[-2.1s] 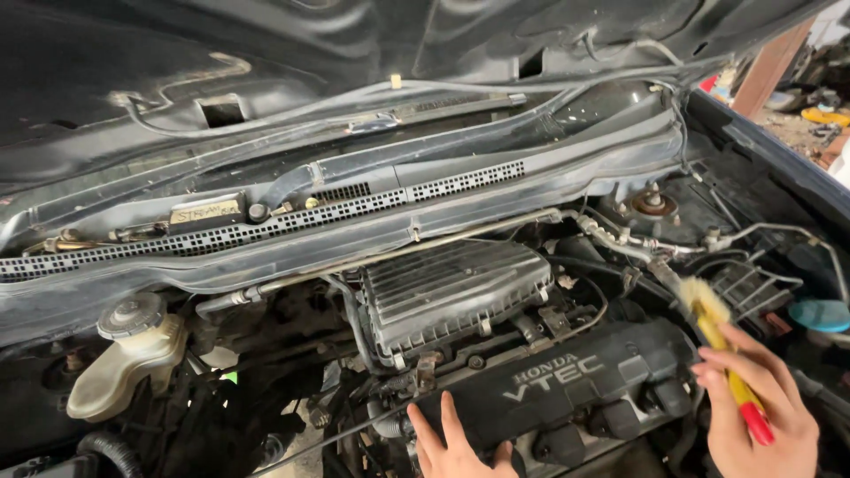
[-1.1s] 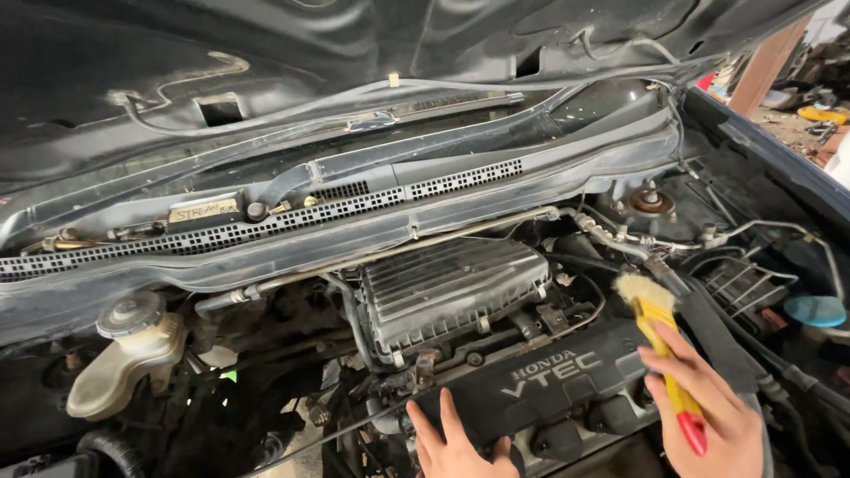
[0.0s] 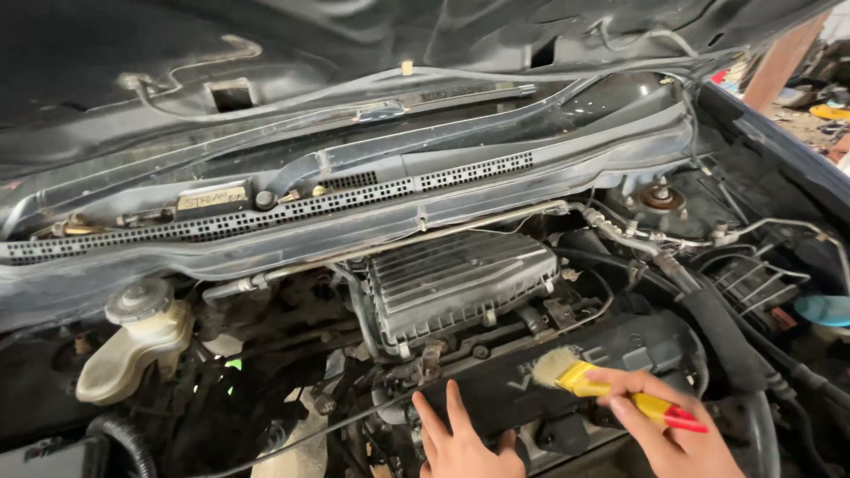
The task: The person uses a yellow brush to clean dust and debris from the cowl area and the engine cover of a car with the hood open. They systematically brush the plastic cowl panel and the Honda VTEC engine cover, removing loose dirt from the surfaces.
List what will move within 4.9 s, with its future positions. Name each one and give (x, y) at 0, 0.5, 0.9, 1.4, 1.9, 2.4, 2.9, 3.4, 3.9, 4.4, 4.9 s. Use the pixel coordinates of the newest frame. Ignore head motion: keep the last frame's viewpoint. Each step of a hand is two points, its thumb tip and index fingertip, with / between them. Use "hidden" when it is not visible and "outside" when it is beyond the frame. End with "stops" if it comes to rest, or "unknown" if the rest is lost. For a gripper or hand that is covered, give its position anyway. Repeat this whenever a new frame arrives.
yellow brush with red handle tip: (611, 388) (640, 356) (605, 374) (553, 346) (559, 326) (560, 333) (550, 332) stops
right hand: (618, 400)/(602, 399) (628, 376)/(629, 374) (608, 393)/(607, 375) (547, 349)/(555, 338) (544, 349)/(564, 333) (538, 363)/(540, 367) (527, 356)/(538, 363) (518, 367)/(522, 368) (518, 359)/(533, 370) (525, 365)/(534, 371) (520, 352)/(547, 368)

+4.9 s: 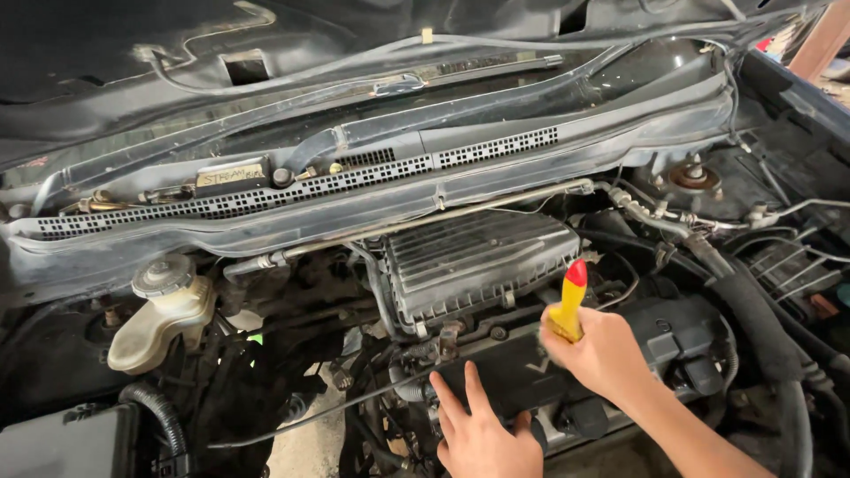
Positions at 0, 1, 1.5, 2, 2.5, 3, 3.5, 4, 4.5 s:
yellow brush with red handle tip: (567, 315) (640, 277) (588, 320) (574, 334) (585, 329) (584, 324) (554, 331) (527, 356) (513, 364)
left hand: (526, 424)/(467, 369) (524, 422)/(466, 367) (525, 422)/(466, 368) (527, 421)/(466, 368) (524, 420)/(465, 369) (526, 421)/(466, 369) (527, 422)/(440, 369) (534, 420)/(433, 371) (536, 414)/(423, 379)
right hand: (541, 334)/(569, 350) (604, 285)/(601, 288) (570, 318)/(572, 319) (563, 328)/(566, 344) (578, 327)/(583, 332) (577, 326)/(572, 331) (560, 321)/(561, 329) (535, 350)/(539, 360) (521, 359)/(524, 368)

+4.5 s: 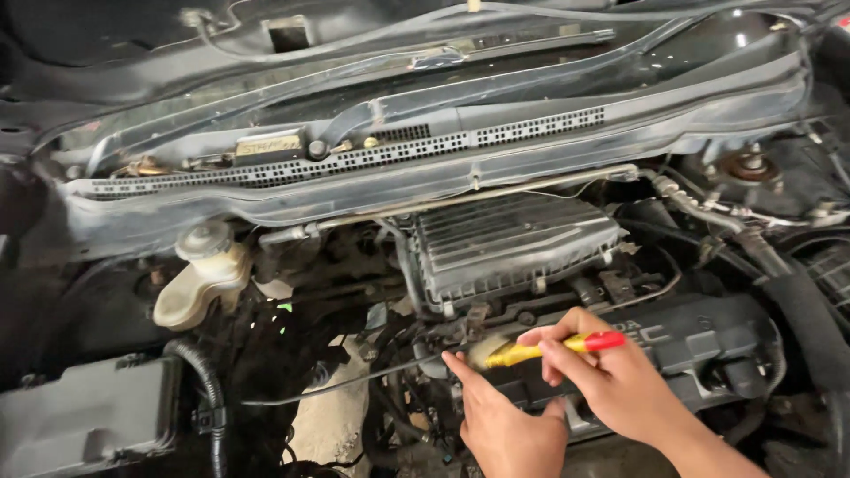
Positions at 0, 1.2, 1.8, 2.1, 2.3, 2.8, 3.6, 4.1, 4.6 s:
yellow brush with red handle tip: (538, 349) (535, 350) (545, 386) (543, 378) (582, 322) (575, 315) (540, 351) (529, 336) (585, 320)
left hand: (557, 401)/(444, 358) (430, 369)/(441, 358) (436, 365)/(446, 360) (436, 364)/(444, 360) (436, 367)/(445, 362) (435, 363)/(448, 359) (437, 363)/(448, 362) stops
right hand: (547, 345)/(549, 355) (553, 372)/(563, 380) (564, 419)/(544, 414) (549, 427)/(532, 438) (549, 402)/(530, 416) (555, 360)/(530, 373) (564, 331)/(542, 335) (538, 353)/(518, 369) (561, 339)/(542, 352)

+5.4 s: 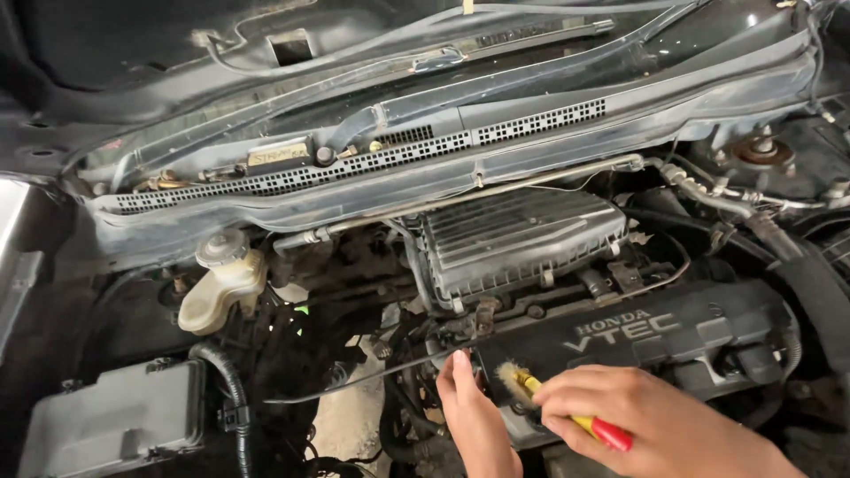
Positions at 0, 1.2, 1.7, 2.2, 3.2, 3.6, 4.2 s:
yellow brush with red handle tip: (555, 402) (666, 394) (634, 413) (722, 404) (718, 412) (783, 373) (810, 376)
left hand: (450, 355)/(461, 352) (493, 352)/(471, 352) (536, 379)/(497, 352) (544, 381)/(501, 354) (547, 380)/(501, 351) (548, 377)/(502, 351) (548, 388)/(497, 353)
right hand: (552, 442)/(533, 429) (664, 405)/(633, 399) (672, 463)/(646, 423) (745, 398)/(714, 399) (751, 400)/(720, 421) (786, 369)/(761, 390) outside/(806, 370)

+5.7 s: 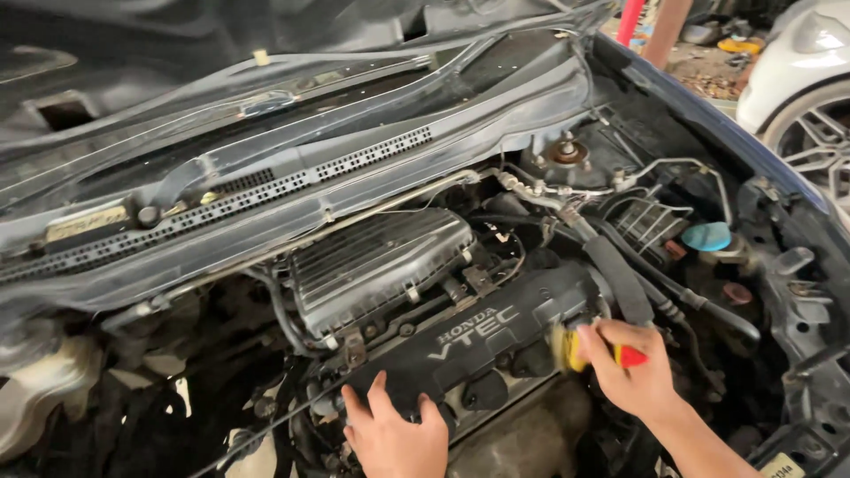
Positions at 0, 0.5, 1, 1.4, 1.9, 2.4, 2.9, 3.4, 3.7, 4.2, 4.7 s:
yellow brush with red handle tip: (591, 349) (556, 403) (563, 397) (550, 404) (552, 399) (507, 451) (481, 437) (489, 418) (503, 415) (493, 403) (510, 389)
right hand: (593, 323)/(586, 361) (557, 380)/(551, 404) (548, 379)/(556, 400) (528, 395)/(547, 416) (534, 389)/(553, 411) outside/(493, 465) (457, 457)/(471, 449) (462, 426)/(476, 426) (481, 414)/(493, 422) (485, 406)/(486, 403) (507, 389)/(506, 393)

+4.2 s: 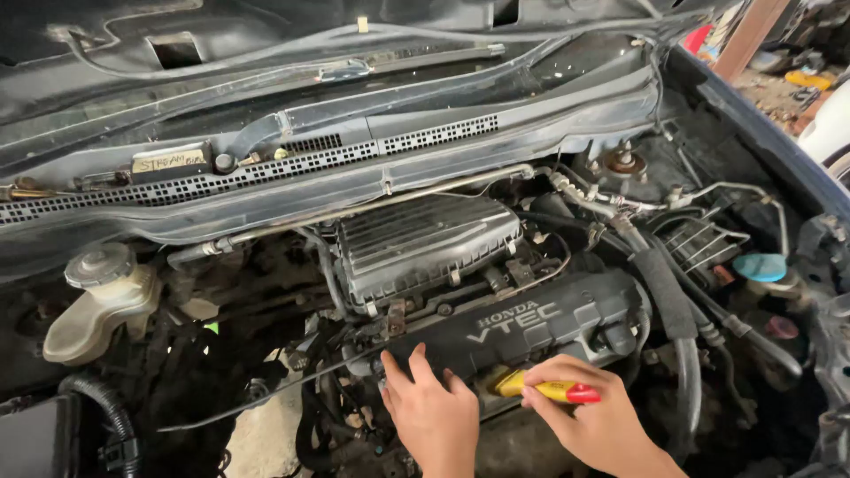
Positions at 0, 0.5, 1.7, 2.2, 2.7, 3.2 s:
yellow brush with red handle tip: (534, 386) (549, 377) (487, 445) outside (486, 472) (492, 457)
left hand: (444, 376)/(420, 349) (442, 378)/(417, 349) (408, 379)/(421, 367) (407, 386)/(422, 372) (412, 385)/(424, 373) (419, 384)/(424, 373)
right hand: (525, 388)/(526, 386) (547, 376)/(544, 381) outside/(491, 472) outside outside outside/(481, 449)

